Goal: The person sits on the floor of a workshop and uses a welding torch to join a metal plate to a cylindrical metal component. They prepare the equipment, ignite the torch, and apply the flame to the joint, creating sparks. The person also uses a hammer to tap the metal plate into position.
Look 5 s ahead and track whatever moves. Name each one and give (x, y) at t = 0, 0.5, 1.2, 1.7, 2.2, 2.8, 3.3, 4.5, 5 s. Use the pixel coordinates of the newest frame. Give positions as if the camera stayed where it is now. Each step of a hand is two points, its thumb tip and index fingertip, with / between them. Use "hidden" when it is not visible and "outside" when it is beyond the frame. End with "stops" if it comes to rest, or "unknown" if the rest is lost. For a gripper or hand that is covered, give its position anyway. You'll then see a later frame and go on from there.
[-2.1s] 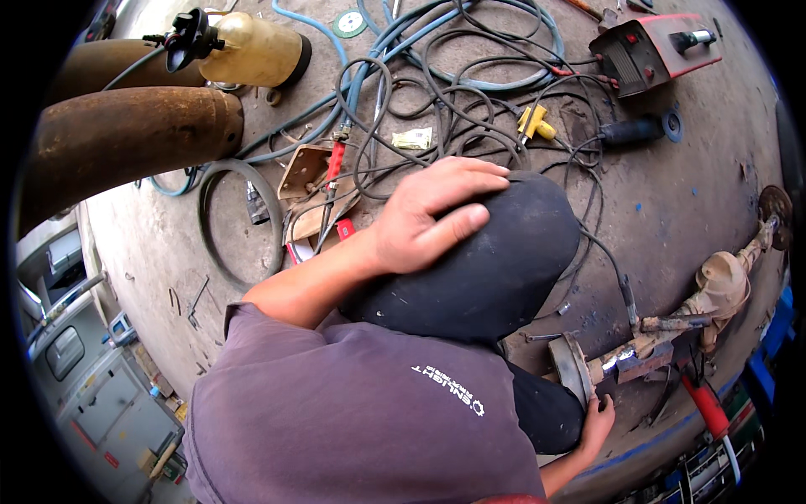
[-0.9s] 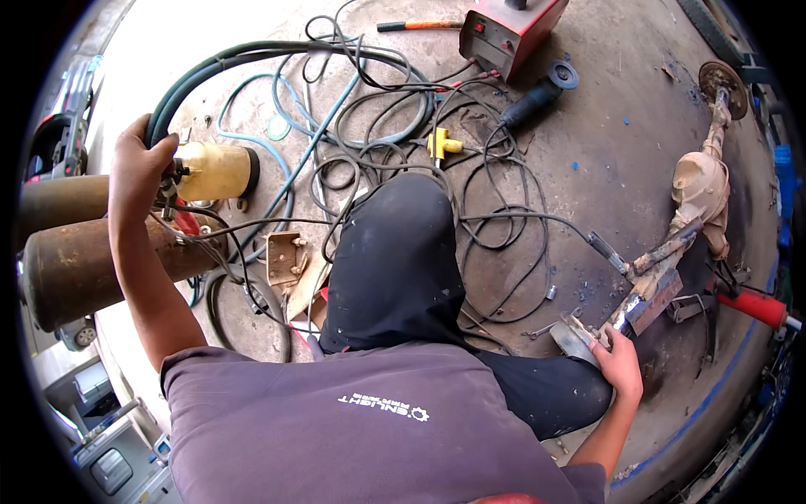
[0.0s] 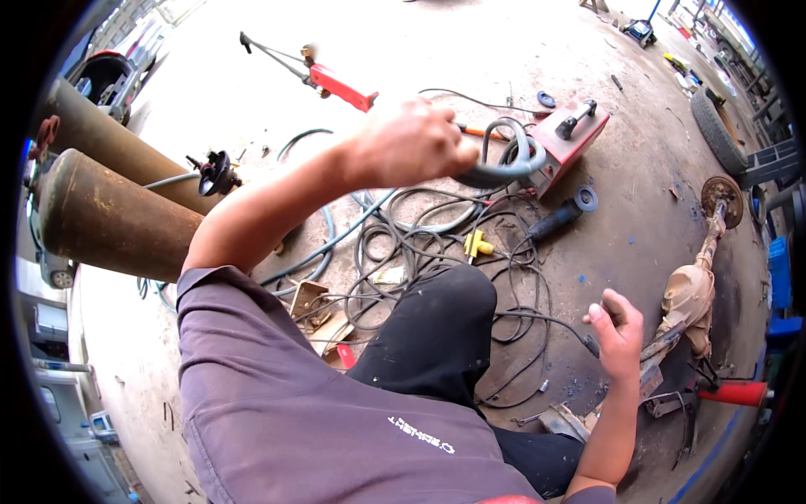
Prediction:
red-handled gas torch: (340, 88) (628, 215) hidden (686, 483) (695, 462) (695, 461) (674, 313) (703, 405) (692, 387)
blue twin gas hose: (504, 171) (573, 215) (606, 308) (638, 189) (505, 338) (499, 364) (459, 372) (544, 421) (576, 410)
left hand: (458, 157)/(443, 152) (540, 354)/(552, 343) (538, 245)/(543, 238) outside (368, 246)/(374, 244) (358, 326)/(366, 320) (329, 329)/(327, 320) (468, 428)/(462, 404) (507, 394)/(500, 362)
right hand: (596, 308)/(600, 296) (619, 224)/(599, 207) unknown

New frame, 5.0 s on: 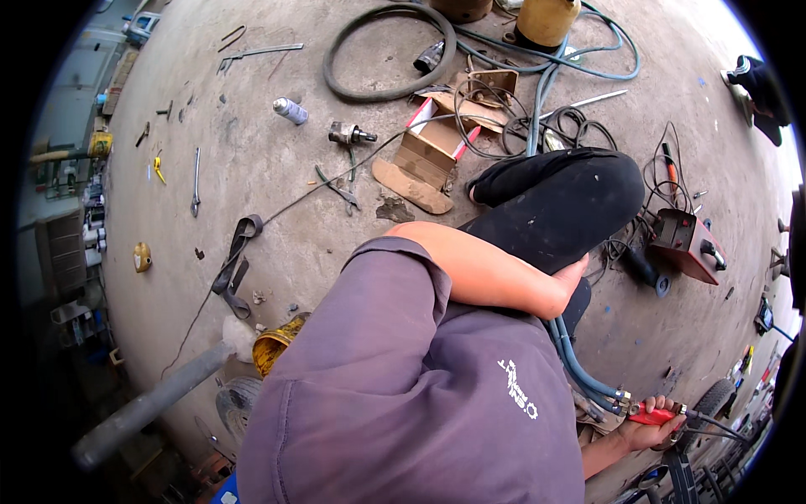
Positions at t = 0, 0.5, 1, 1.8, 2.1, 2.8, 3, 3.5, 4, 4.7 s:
red-handled gas torch: (654, 415) (650, 375) (631, 295) (715, 180) (705, 167) (691, 164) (694, 169) (695, 177) (674, 235) (663, 306)
blue twin gas hose: (565, 353) (556, 353) (625, 234) (615, 254) (616, 238) (601, 239) (592, 248) (583, 239) (567, 302) (626, 326)
left hand: (544, 288)/(563, 268) (599, 374)/(605, 339) (585, 349)/(587, 329) (676, 214)/(661, 200) (676, 200)/(661, 189) (665, 189)/(648, 182) (665, 175)/(651, 175) (666, 180)/(655, 182) (636, 255)/(624, 247) (614, 344)/(606, 319)
right hand: (682, 420)/(675, 404) (682, 373)/(677, 355) (558, 314)/(564, 325) (557, 298)/(549, 303) (560, 317)/(550, 323) (548, 330)/(555, 325) (545, 321)/(562, 312) (562, 309)/(574, 303) (531, 338)/(544, 329) (590, 321)/(592, 304)

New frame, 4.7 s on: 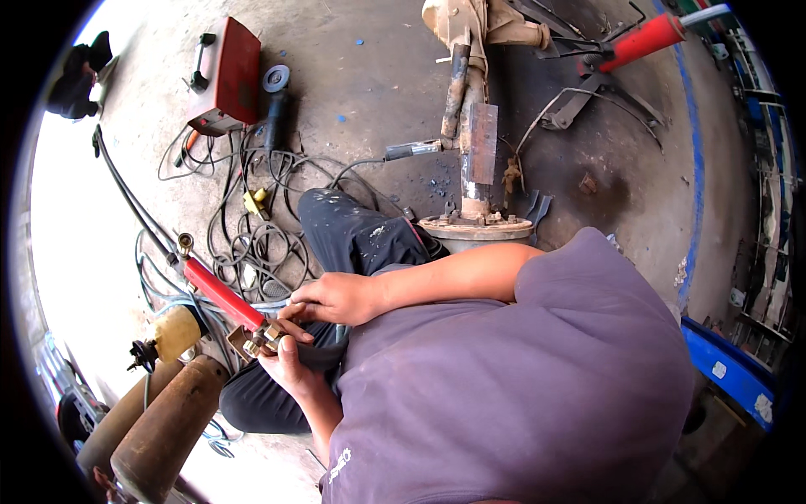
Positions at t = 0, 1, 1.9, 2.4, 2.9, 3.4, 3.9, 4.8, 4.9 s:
red-handled gas torch: (223, 295) (231, 259) (288, 250) (249, 217) (333, 261) (316, 261) (396, 260) (368, 261) (369, 260)
blue twin gas hose: (271, 306) (219, 306) (219, 336) (340, 315) (389, 352) (391, 350) (421, 331) (403, 334) (402, 335)
left hand: (287, 340)/(286, 326) (310, 287)/(300, 281) (344, 338)/(336, 310) (319, 327)/(328, 293) (348, 358)/(374, 332) (320, 301)/(323, 289) (382, 329)/(393, 301) (388, 325)/(387, 310) (390, 323)/(386, 307)
right hand: (305, 312)/(296, 303) (198, 259)/(207, 263) (246, 237)/(256, 231) (243, 247)/(256, 237) (336, 278)/(344, 272) (347, 274)/(348, 269) (371, 242)/(379, 257) (340, 247)/(353, 259) (344, 243)/(355, 256)

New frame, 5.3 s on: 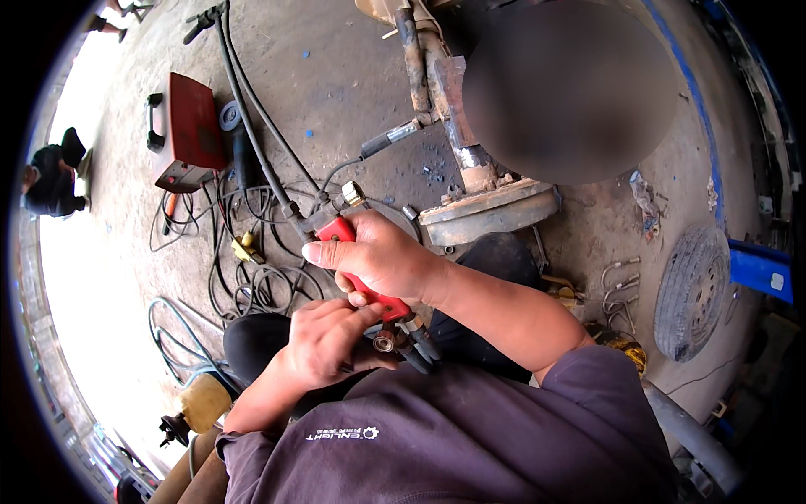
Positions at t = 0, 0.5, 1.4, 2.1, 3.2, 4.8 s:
red-handled gas torch: (356, 262) (343, 262) (358, 270) (362, 265) (376, 247) (379, 248)
blue twin gas hose: (422, 357) (418, 357) (382, 380) (385, 378) (389, 371) (388, 370)
purple lighter: hidden hidden (160, 54) (190, 38) (379, 341) (382, 340)
left hand: (387, 350)/(372, 309) (319, 285)/(319, 279) (168, 40)/(183, 52) (205, 20)/(210, 52) (395, 341)/(403, 306) (395, 341)/(394, 312)
right hand: (308, 249)/(334, 264) (299, 255)/(318, 269) (319, 249)/(335, 260) (322, 245)/(337, 255) (336, 215)/(346, 231) (338, 217)/(351, 227)

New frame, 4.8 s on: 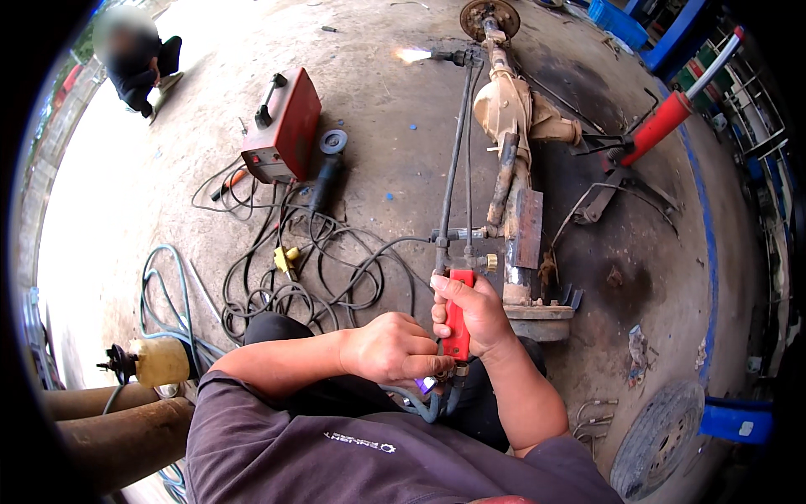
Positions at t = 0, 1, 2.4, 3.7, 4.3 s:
red-handled gas torch: (458, 312) (457, 311) (459, 305) (570, 376) (634, 453)
blue twin gas hose: (423, 408) (421, 408) (418, 400) (405, 426) (520, 456)
purple lighter: (427, 383) (428, 383) (404, 353) hidden (310, 269)
left hand: (435, 388)/(450, 364) (435, 389)/(451, 363) (410, 380)/(434, 336) (306, 250)/(307, 239) (471, 451)/(486, 424)
right hand: (439, 278)/(441, 289) (439, 277)/(443, 291) (448, 267)/(446, 275) (599, 342)/(587, 341) (672, 447)/(664, 438)

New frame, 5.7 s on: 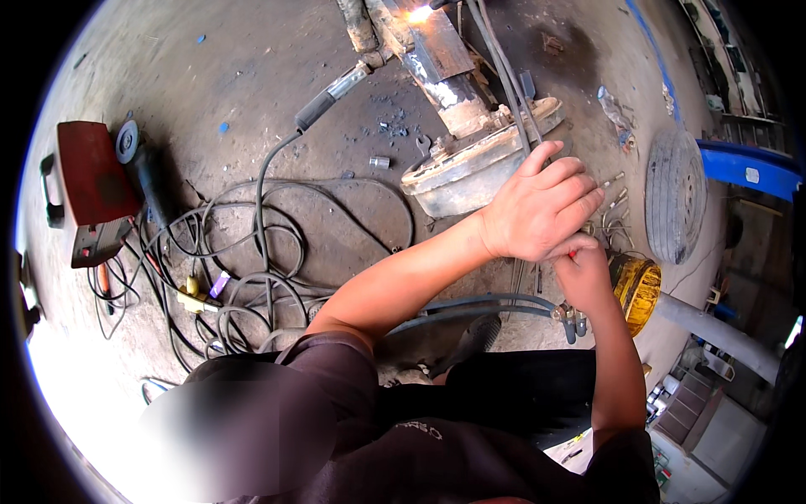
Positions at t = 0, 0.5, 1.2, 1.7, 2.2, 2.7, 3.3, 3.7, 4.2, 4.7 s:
red-handled gas torch: (573, 252) (575, 240) (576, 237) (577, 236) stops
left hand: (589, 250)/(599, 196) (591, 236)/(598, 191) (591, 233)/(594, 196) (591, 233)/(591, 197) (593, 229)/(590, 195) (594, 225)/(589, 193) (596, 226)/(588, 192) (597, 226)/(591, 193) (602, 227)/(587, 200) (601, 225)/(577, 205)
right hand: (553, 247)/(552, 255) (554, 234)/(558, 235) (553, 237)/(560, 239) (553, 237)/(559, 238) (554, 235)/(557, 233) (555, 233)/(556, 229) (556, 230)/(557, 227) (558, 233)/(558, 232) (558, 227)/(563, 226) (559, 229)/(560, 224)

